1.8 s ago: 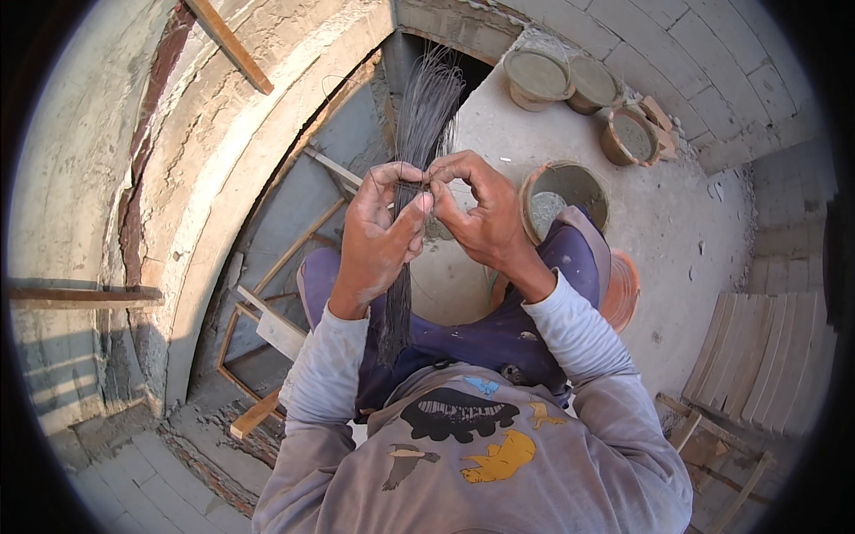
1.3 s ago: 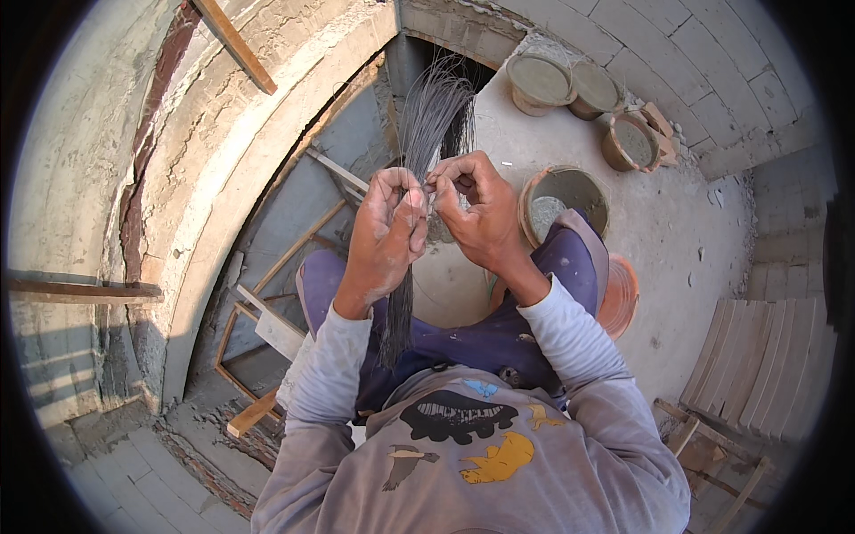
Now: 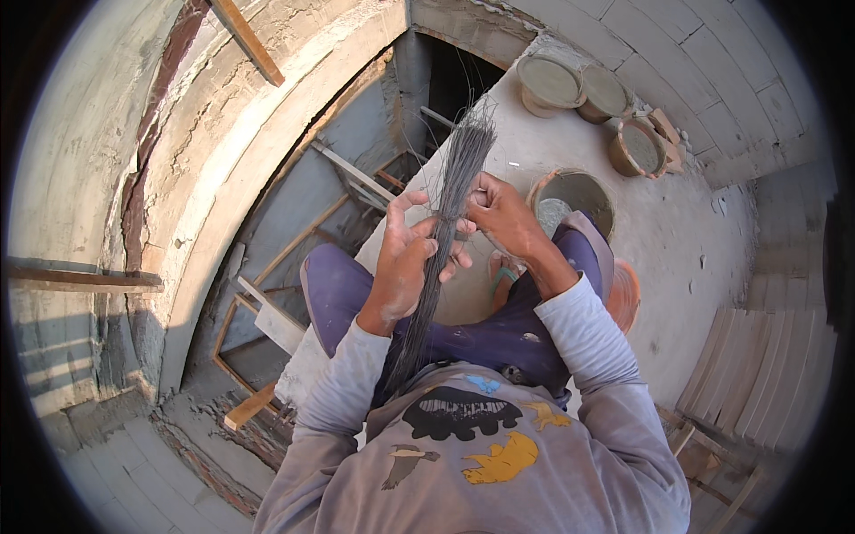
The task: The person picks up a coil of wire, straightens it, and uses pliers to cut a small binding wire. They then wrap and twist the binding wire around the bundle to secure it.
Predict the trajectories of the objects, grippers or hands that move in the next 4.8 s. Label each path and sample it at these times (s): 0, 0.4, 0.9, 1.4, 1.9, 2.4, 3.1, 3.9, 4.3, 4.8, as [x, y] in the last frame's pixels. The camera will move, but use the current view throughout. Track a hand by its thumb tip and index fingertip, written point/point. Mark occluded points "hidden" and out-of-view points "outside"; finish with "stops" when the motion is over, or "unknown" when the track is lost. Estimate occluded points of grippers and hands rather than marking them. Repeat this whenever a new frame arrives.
bundle of dark wires: [452, 198] [443, 199] [437, 199] [450, 198] [446, 204] [466, 207] [435, 204] [450, 218] [438, 204] [419, 198]
thin binding wire strand: [452, 216] [466, 198] [488, 168] [474, 146] [470, 220] [478, 223] [456, 213] [412, 194] [399, 205] [410, 210]
left hand: [436, 233]/[429, 195] [457, 236]/[432, 208] [444, 226]/[424, 203] [452, 229]/[432, 208] [458, 226]/[427, 202] [466, 235]/[442, 206] [432, 222]/[412, 193] [456, 234]/[422, 202] [440, 226]/[427, 210] [411, 222]/[428, 221]
right hand: [455, 198]/[455, 194] [451, 217]/[464, 198] [505, 182]/[487, 190] [510, 111]/[500, 119] [481, 229]/[477, 220] [465, 227]/[456, 224] [464, 211]/[461, 219] [420, 190]/[429, 186] [437, 168]/[442, 152] [432, 231]/[431, 205]

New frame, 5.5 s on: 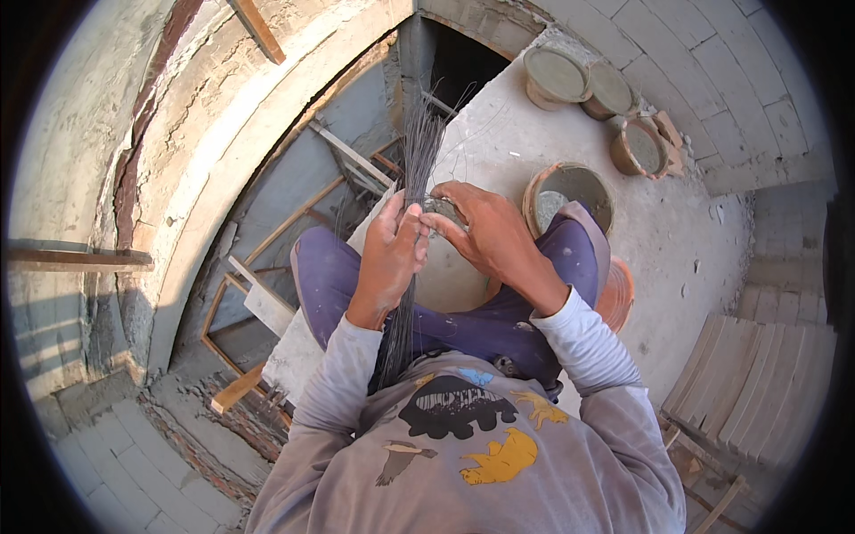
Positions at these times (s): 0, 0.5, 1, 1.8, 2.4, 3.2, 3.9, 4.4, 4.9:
bundle of dark wires: [415, 180] [419, 174] [396, 153] [365, 87] [198, 13] [188, 19] [188, 39] [196, 70] [188, 80]
thin binding wire strand: [430, 203] [427, 200] [431, 155] [429, 175] [429, 182] [185, 66] [205, 114] [245, 128] [221, 149]
left hand: [418, 204]/[426, 194] [420, 199]/[424, 182] [397, 185]/[394, 167] [325, 154]/[331, 141] [150, 159]/[175, 127] [142, 191]/[177, 142] [149, 203]/[175, 159] [173, 204]/[200, 173] [169, 226]/[199, 202]
right hand: [442, 210]/[443, 191] [436, 204]/[435, 197] [478, 138]/[467, 184] [436, 104]/[424, 62] [466, 186]/[464, 179] [192, 50]/[196, 62] [233, 83]/[231, 95] [272, 109]/[270, 107] [253, 150]/[242, 127]

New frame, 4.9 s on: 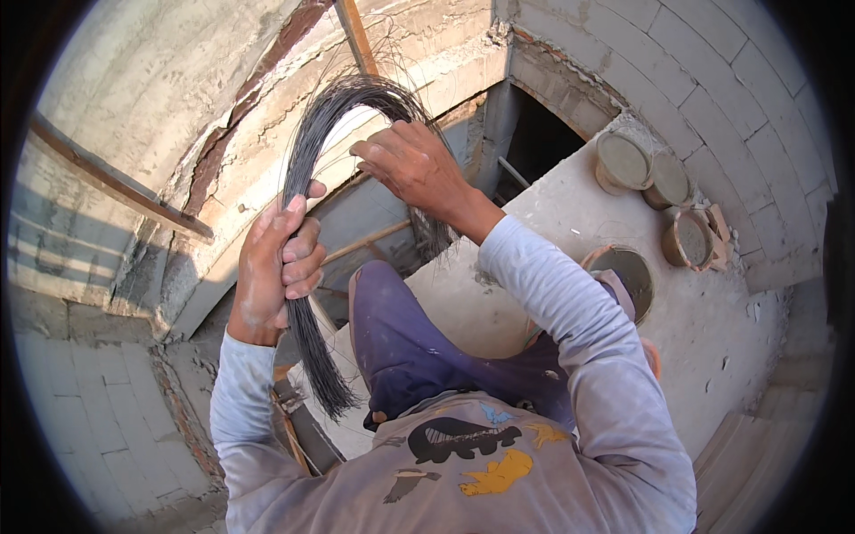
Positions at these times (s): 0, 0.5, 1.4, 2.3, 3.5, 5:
bundle of dark wires: [341, 92] [340, 104] [339, 133] [289, 105] [235, 69] [395, 177]
thin binding wire strand: [342, 158] [348, 144] [365, 109] [473, 163] [536, 146] hidden
left hand: [293, 198]/[320, 191] [286, 205]/[314, 204] [317, 204]/[335, 208] [261, 216]/[277, 213] [132, 216]/[159, 212] [398, 215]/[402, 216]
right hand: [368, 168]/[365, 146] [392, 175]/[397, 160] [392, 129]/[402, 122] [501, 176]/[502, 173] [592, 134]/[589, 146] [439, 217]/[419, 232]

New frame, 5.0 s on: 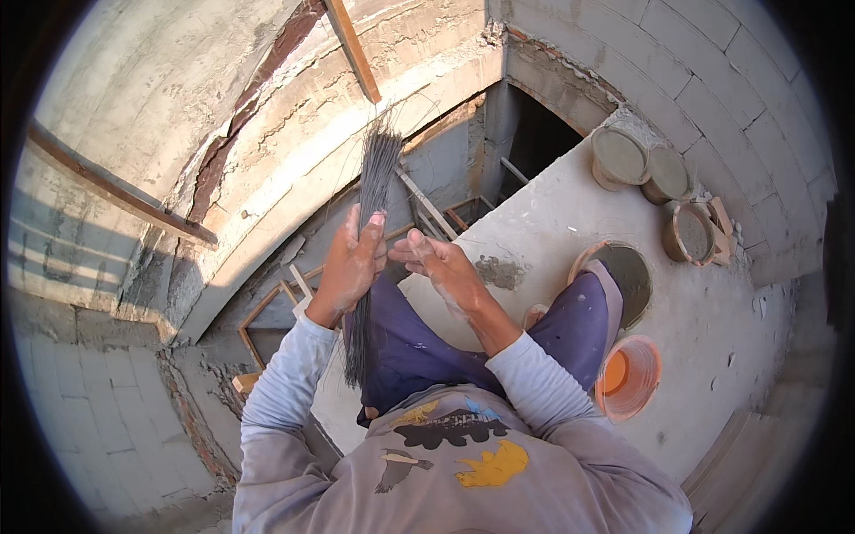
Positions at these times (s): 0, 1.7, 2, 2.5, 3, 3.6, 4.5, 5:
bundle of dark wires: [375, 180] [337, 189] [332, 161] [331, 138] [334, 93] [346, 156] [454, 257] [472, 305]
thin binding wire strand: hidden hidden [424, 144] [537, 141] hidden hidden hidden hidden
left hand: [379, 217]/[385, 217] [299, 276]/[298, 252] [273, 248]/[268, 222] [275, 183]/[261, 176] [251, 108]/[228, 124] [222, 171]/[215, 168] [346, 230]/[346, 218] [396, 304]/[390, 293]
right hand: [419, 218]/[404, 233] [488, 154]/[489, 132] [428, 149]/[425, 122] [596, 94]/[591, 92] [515, 182]/[368, 175] [501, 230]/[541, 254] [586, 349]/[600, 343] [545, 290]/[554, 223]

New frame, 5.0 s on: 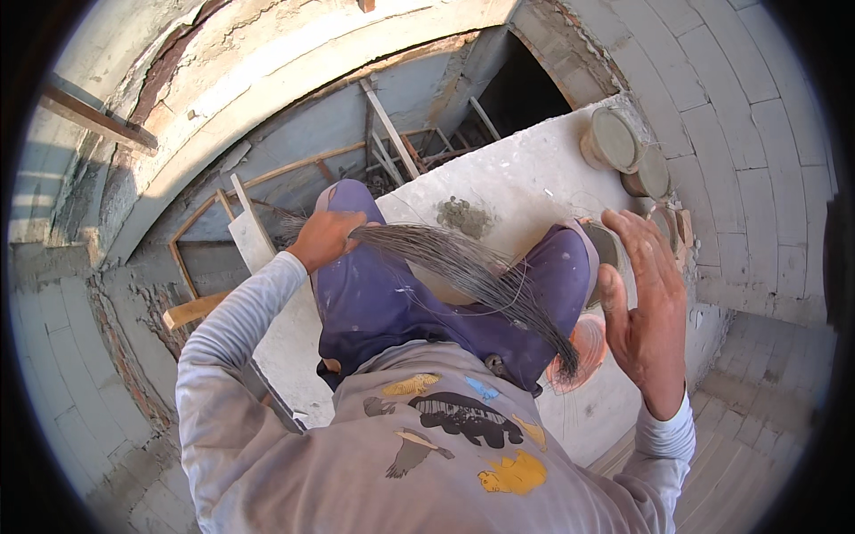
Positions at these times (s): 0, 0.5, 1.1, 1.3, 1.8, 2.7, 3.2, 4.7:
bundle of dark wires: [448, 254] [387, 268] [396, 251] [393, 226] [414, 256] [453, 153] [301, 61] [232, 51]
left hand: [361, 240]/[357, 226] [354, 213]/[344, 204] [362, 216]/[342, 212] [356, 209]/[347, 206] [330, 205]/[329, 199] [281, 77]/[364, 54] outside [147, 8]/[157, 10]
right hand: [582, 280]/[610, 214] [410, 308]/[412, 275] [402, 272]/[415, 244] [392, 243]/[412, 237] [431, 287]/[449, 236] [489, 190]/[499, 164] [432, 78]/[426, 70] [458, 39]/[437, 94]

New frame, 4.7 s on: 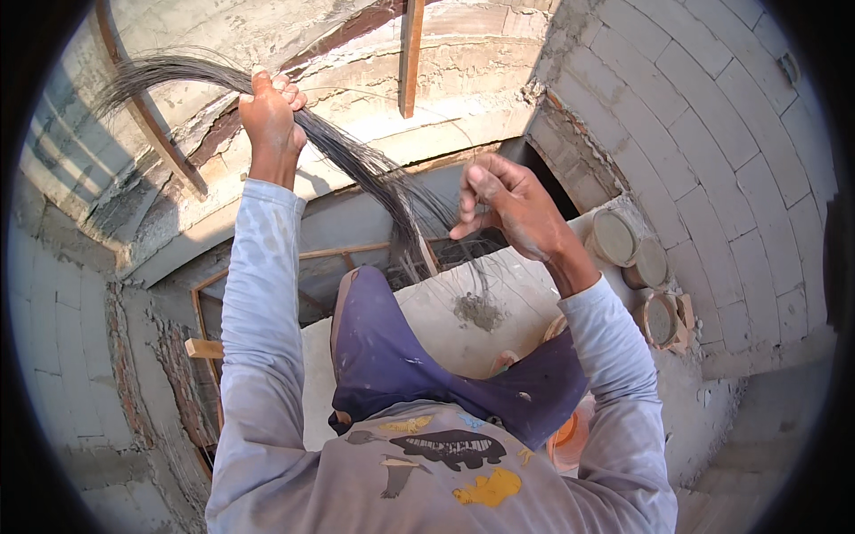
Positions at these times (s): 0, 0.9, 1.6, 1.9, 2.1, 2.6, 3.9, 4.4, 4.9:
bundle of dark wires: [321, 136] [286, 127] [283, 150] [277, 151] [315, 159] [281, 178] [382, 138] [465, 162] [527, 157]
thin binding wire strand: [448, 207] [493, 240] [574, 230] [592, 208] [566, 251] hidden hidden hidden hidden
left hand: [263, 72]/[271, 77] [213, 82]/[219, 84] [194, 121]/[194, 119] [211, 107]/[213, 107] [249, 108]/[251, 113] [228, 127]/[234, 136] [413, 163]/[422, 189] [482, 232]/[474, 261] [520, 233]/[512, 227]
right hand: [479, 162]/[465, 196] [532, 207]/[520, 225] [651, 247]/[647, 267] [685, 243]/[679, 265] [606, 265]/[598, 270] [758, 301]/[754, 294] [550, 269]/[548, 243] [525, 52]/[517, 38] [557, 49]/[543, 34]

